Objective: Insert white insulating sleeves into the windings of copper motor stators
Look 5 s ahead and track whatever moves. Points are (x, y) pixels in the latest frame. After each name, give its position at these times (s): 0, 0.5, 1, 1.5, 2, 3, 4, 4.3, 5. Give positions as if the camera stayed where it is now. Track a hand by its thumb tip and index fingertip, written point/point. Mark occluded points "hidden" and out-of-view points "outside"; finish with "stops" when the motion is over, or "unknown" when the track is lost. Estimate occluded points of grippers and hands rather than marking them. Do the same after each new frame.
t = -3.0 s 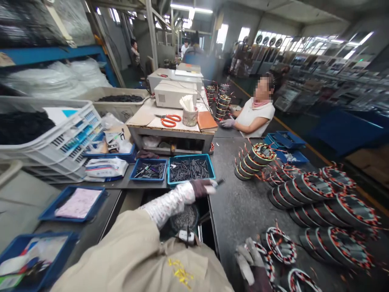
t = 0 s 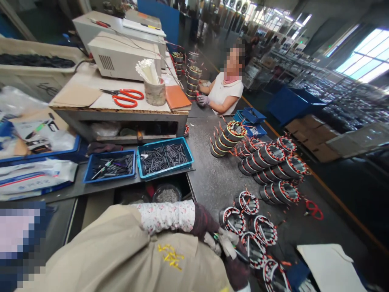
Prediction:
black marker pen with green label: hidden hidden (279, 259) (259, 211) (255, 206) (256, 208) (271, 240) (270, 241) (269, 243)

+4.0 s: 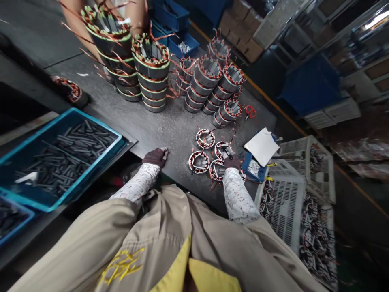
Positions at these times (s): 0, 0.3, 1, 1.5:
black marker pen with green label: (229, 155) (228, 157) (227, 161) (215, 164)

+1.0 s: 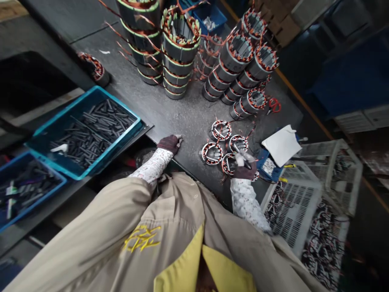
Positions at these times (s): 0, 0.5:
black marker pen with green label: (242, 156) (228, 157)
right hand: (236, 153)/(237, 150) (224, 152)/(224, 153)

